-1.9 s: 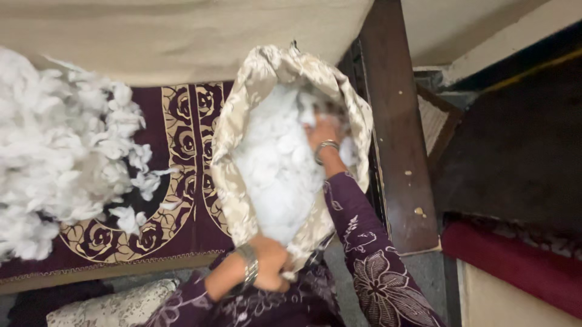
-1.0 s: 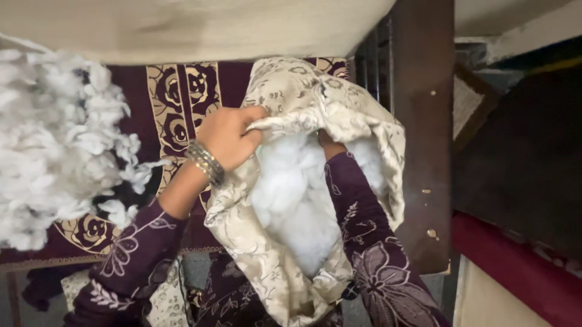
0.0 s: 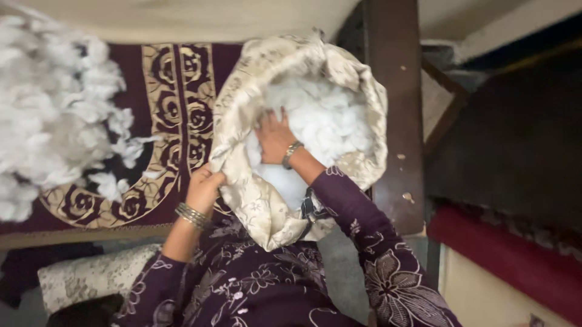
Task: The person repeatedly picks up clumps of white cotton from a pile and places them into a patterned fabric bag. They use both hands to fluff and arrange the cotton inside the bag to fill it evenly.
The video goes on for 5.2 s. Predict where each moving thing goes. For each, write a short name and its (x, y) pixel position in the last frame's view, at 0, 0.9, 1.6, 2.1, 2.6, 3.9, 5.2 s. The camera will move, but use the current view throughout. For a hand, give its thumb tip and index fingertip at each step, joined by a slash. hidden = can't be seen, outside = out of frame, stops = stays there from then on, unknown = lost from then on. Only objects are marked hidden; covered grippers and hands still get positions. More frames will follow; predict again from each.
cream floral fabric bag: (298, 138) (271, 138) (275, 136) (279, 141) (271, 142) (270, 143) (270, 135)
left hand: (223, 175)/(229, 166) (179, 198)/(185, 185) (306, 257)/(304, 223) (291, 270)/(283, 264) (294, 275)/(276, 268) (231, 219)/(191, 190) (208, 209)/(189, 184)
right hand: (262, 157)/(255, 123) (237, 186)/(239, 163) (340, 249)/(331, 235) (341, 154)/(343, 138) (325, 194)/(326, 186) (284, 174)/(271, 164) (240, 165)/(230, 144)

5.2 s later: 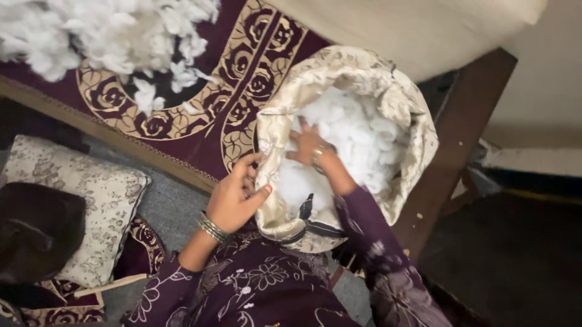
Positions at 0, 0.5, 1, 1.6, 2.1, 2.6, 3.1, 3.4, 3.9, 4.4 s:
clump of white cotton: hidden hidden hidden hidden hidden (59, 77) (116, 102) (145, 94) (216, 139) (309, 173)
left hand: (268, 190)/(260, 156) (215, 175)/(197, 144) (131, 205)/(110, 180) (112, 203)/(92, 181) outside (30, 72)/(28, 69) (109, 115)/(99, 101) (140, 136)/(125, 114) (173, 164)/(172, 140) (243, 181)/(251, 153)
right hand: (289, 156)/(289, 131) (331, 174)/(334, 154) (206, 170)/(203, 155) (194, 170)/(190, 151) (90, 149)/(93, 125) (83, 77)/(87, 89) (131, 113)/(133, 110) (162, 133)/(160, 127) (218, 181)/(228, 172) (286, 227)/(305, 219)

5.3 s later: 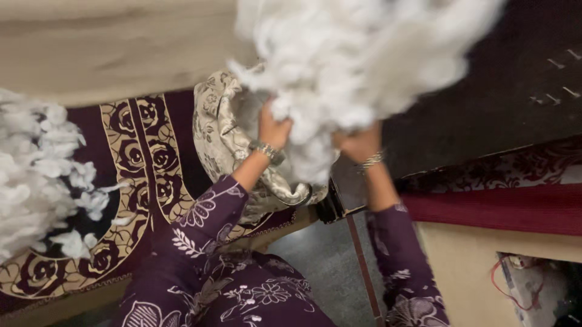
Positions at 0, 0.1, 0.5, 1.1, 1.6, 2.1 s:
clump of white cotton: (350, 64) (302, 90) (253, 136) (241, 156) (234, 167) (222, 168)
left hand: (292, 115)/(281, 94) (275, 136)/(260, 122) (224, 176)/(211, 161) (220, 186)/(221, 171) (200, 177)/(182, 161) (181, 189)/(175, 166)
right hand: (334, 132)/(340, 111) (306, 147)/(309, 132) (275, 186)/(280, 173) (242, 144)/(243, 105) (266, 139)/(261, 119) (233, 200)/(228, 183)

